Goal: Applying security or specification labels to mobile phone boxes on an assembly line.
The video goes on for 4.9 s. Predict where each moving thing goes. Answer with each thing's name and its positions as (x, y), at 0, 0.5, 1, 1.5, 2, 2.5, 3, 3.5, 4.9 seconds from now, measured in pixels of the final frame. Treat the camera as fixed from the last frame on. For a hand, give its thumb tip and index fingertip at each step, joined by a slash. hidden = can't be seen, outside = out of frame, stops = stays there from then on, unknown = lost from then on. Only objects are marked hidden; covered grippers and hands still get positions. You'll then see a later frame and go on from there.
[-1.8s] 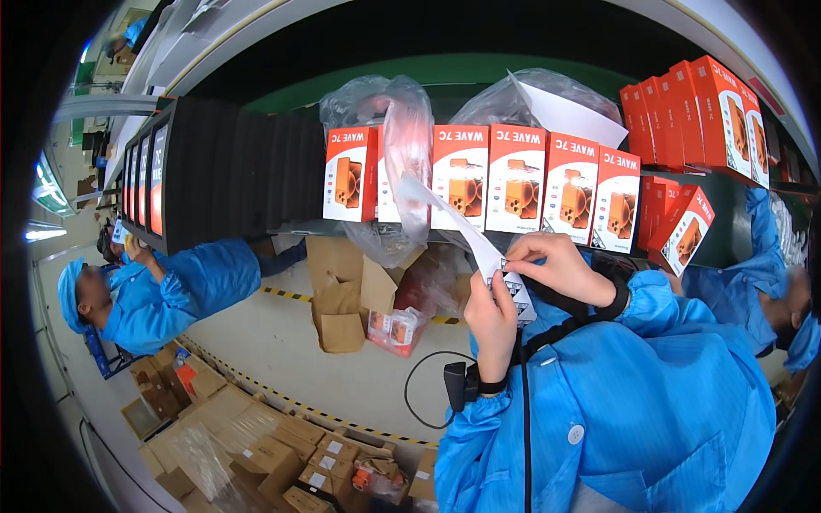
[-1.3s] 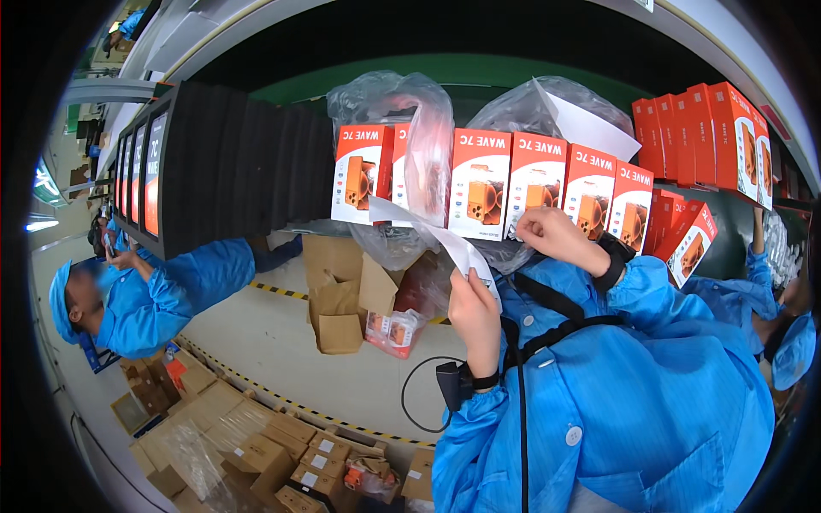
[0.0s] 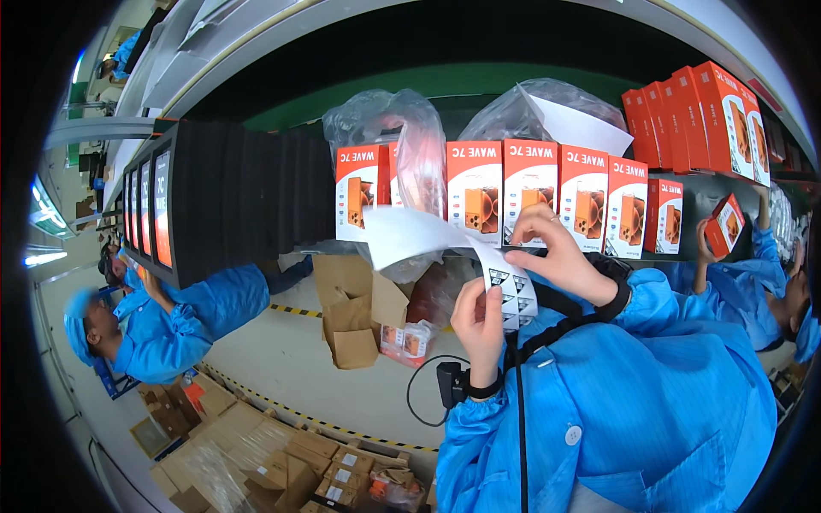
white label backing sheet with a few stickers: (464, 246) (425, 258) (391, 244) (381, 259) (382, 265) (368, 277) (350, 243) (344, 240) (338, 297)
left hand: (495, 289)/(493, 280) (484, 281)/(482, 274) (426, 276)/(421, 274) (414, 275)/(408, 274) (412, 284)/(394, 283) (406, 290)/(385, 284) (374, 278)/(361, 271) (361, 277)/(349, 269) (423, 301)/(421, 293)
right hand: (512, 257)/(521, 247) (496, 278)/(496, 268) (471, 248)/(474, 246) (467, 240)/(472, 239) (466, 237)/(475, 226) (416, 285)/(410, 273) (398, 268)/(401, 263) (418, 234)/(420, 232) (429, 299)/(422, 288)

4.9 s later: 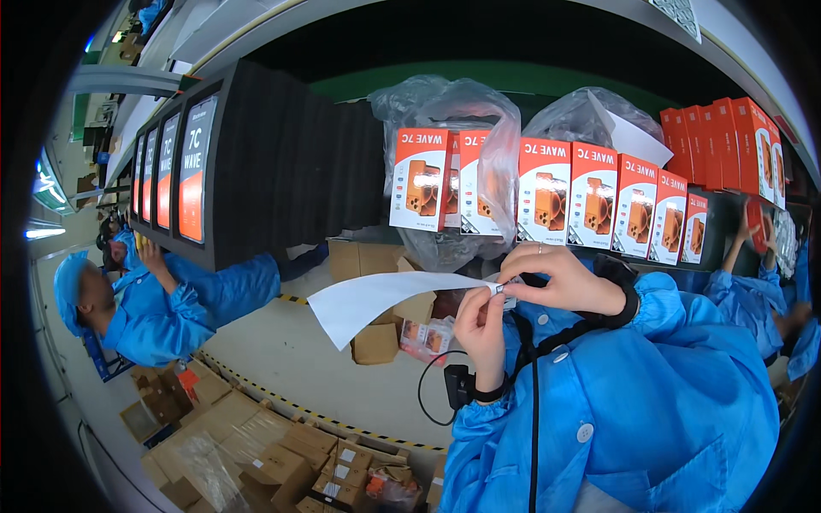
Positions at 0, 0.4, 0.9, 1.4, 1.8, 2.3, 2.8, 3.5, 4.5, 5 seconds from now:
white label backing sheet with a few stickers: (404, 289) (361, 233) (339, 301) (347, 293) (394, 264) (408, 208) (436, 223) (503, 222) (559, 176) (550, 172)
stack of orange and white phone boxes: (450, 180) (450, 180) (450, 180) (450, 180) (450, 180) (445, 186) (585, 196) (577, 206) (630, 215) (615, 216)
orange and white phone box: (694, 228) (694, 228) (694, 228) (694, 228) (694, 228) (694, 228) (694, 228) (694, 228) (701, 229) (735, 242)
left hand: (495, 296)/(493, 287) (453, 302)/(438, 292) (352, 304)/(336, 301) (350, 296)/(337, 292) (374, 261)/(391, 240) (385, 210)/(401, 204) (482, 248)/(492, 232) (506, 220)/(514, 204) (573, 211)/(579, 203) (567, 215)/(572, 206)
right hand: (511, 293)/(505, 281) (448, 296)/(453, 287) (411, 219)/(413, 220) (413, 222)/(422, 220) (455, 224)/(461, 191) (467, 218)/(486, 189) (608, 264)/(631, 218) (614, 228)/(617, 197) (668, 238)/(689, 224) (682, 222)/(678, 204)

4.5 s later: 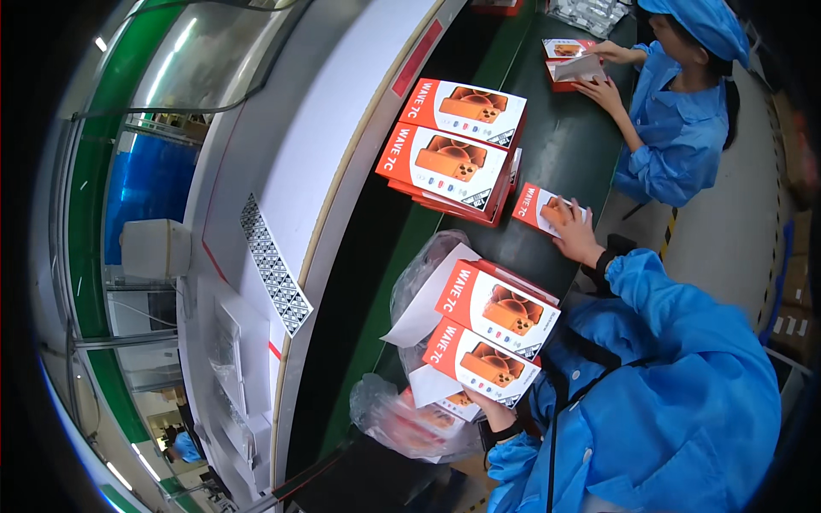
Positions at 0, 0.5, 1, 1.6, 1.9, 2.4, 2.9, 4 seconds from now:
white label backing sheet with a few stickers: (434, 385) (430, 387) (523, 330) (529, 306) (543, 340) (494, 398) (475, 377) (497, 392)
stack of orange and white phone boxes: (490, 333) (487, 343) (587, 255) (558, 210) stops
orange and white phone box: (548, 212) (574, 154) (574, 154) (574, 154) (574, 154) (574, 154) hidden hidden
left hand: (463, 385)/(467, 366) (467, 386)/(469, 368) (546, 304)/(553, 285) (541, 303)/(536, 294) (570, 352)/(557, 344) (547, 386)/(533, 388) (538, 373)/(531, 375) (527, 386)/(524, 388)
right hand: (553, 240)/(545, 210) (525, 258)/(513, 238) (599, 202)/(578, 209) (601, 175)/(587, 172) (579, 329)/(575, 330) (555, 379)/(547, 373) (544, 359)/(543, 353) (540, 318)/(542, 316)

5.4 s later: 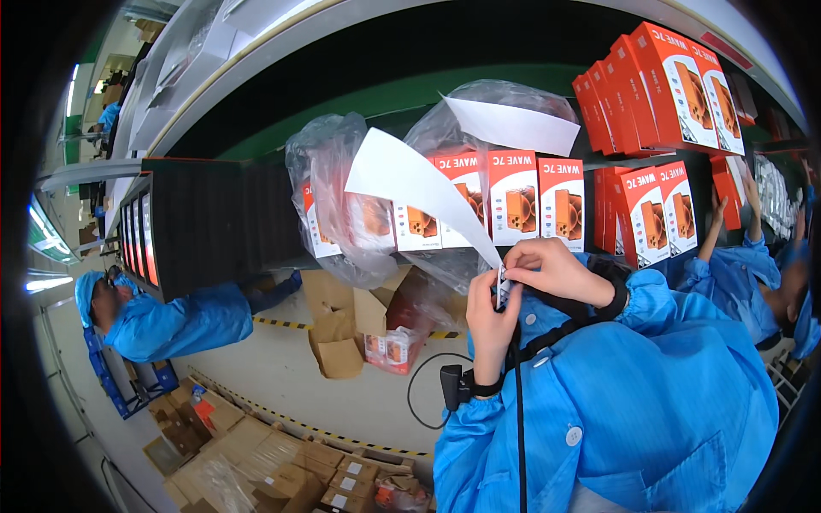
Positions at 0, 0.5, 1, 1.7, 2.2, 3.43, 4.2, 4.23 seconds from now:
white label backing sheet with a few stickers: (430, 192) (411, 257) (412, 257) (419, 270) (394, 261) (370, 256) (378, 257) (378, 257)
left hand: (506, 282)/(496, 272) (453, 286)/(446, 287) (457, 286)/(449, 285) (461, 294)/(447, 286) (450, 289)/(446, 290) (417, 282)/(409, 283) (424, 288)/(418, 278) (423, 287)/(419, 278)
right hand: (511, 276)/(512, 269) (507, 237)/(510, 236) (508, 236)/(512, 237) (486, 290)/(483, 279) (468, 289)/(472, 285) (461, 237)/(464, 236) (429, 265)/(433, 256) (430, 267)/(430, 253)

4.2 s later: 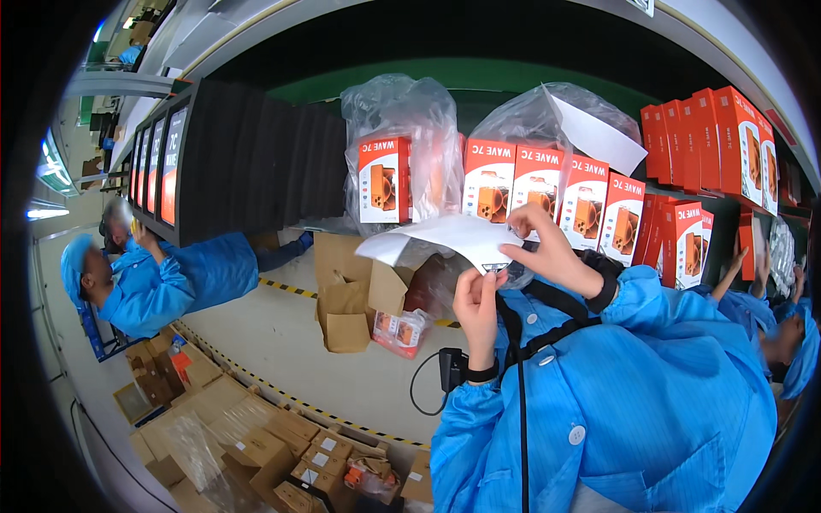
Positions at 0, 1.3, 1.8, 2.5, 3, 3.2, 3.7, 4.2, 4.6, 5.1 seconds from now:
white label backing sheet with a few stickers: (449, 236) (417, 277) (419, 278) (310, 221) hidden hidden hidden hidden hidden hidden
full sheet of black triangular labels: hidden outside outside outside outside outside outside outside outside (413, 213)
clear plastic bag: (408, 135) (408, 135) (408, 135) (387, 133) (400, 116) (409, 132) (406, 114) stops
left hand: (491, 276)/(487, 265) (434, 272)/(440, 268) (429, 275)/(433, 269) (353, 233)/(342, 220) (417, 114)/(414, 111) (405, 108)/(400, 108) (473, 142)/(464, 143) (455, 108)/(448, 108) (459, 206)/(460, 189) (403, 212)/(409, 188)
right hand: (506, 256)/(508, 243) (479, 227)/(481, 226) (475, 224)/(484, 219) (400, 127)/(390, 99) (450, 97)/(435, 79) (579, 72)/(586, 37) (627, 18)/outside (657, 30)/(650, 11) (708, 62)/(713, 43) (484, 340)/(458, 311)

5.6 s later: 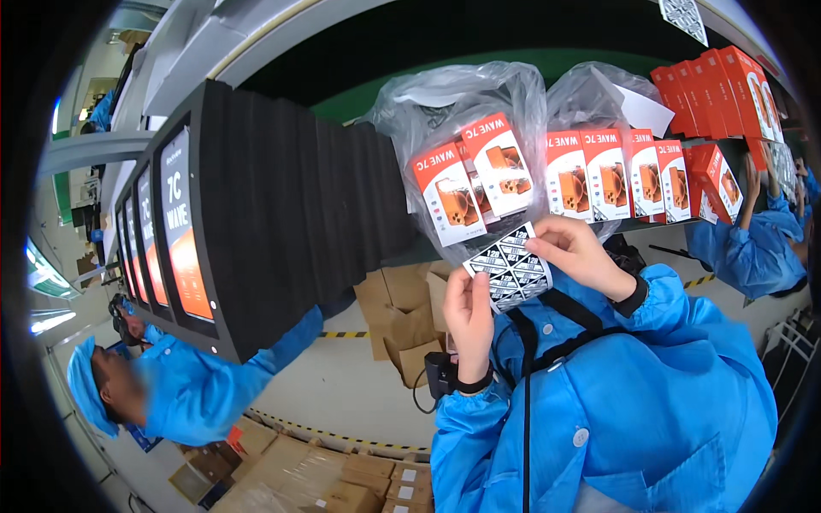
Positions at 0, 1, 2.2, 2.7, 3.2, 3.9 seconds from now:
full sheet of black triangular labels: (509, 269) (462, 273) (489, 366) (492, 368) (474, 346) (551, 315)
left hand: (482, 273)/(484, 265) (467, 281)/(459, 280) (462, 350)/(472, 347) (495, 335)/(493, 337) (455, 318)/(458, 330) (514, 295)/(501, 301)
right hand: (528, 247)/(530, 245) (513, 226)/(514, 223) (550, 250)/(563, 235) (599, 279)/(607, 277) (586, 280)/(594, 274) (560, 284)/(556, 282)

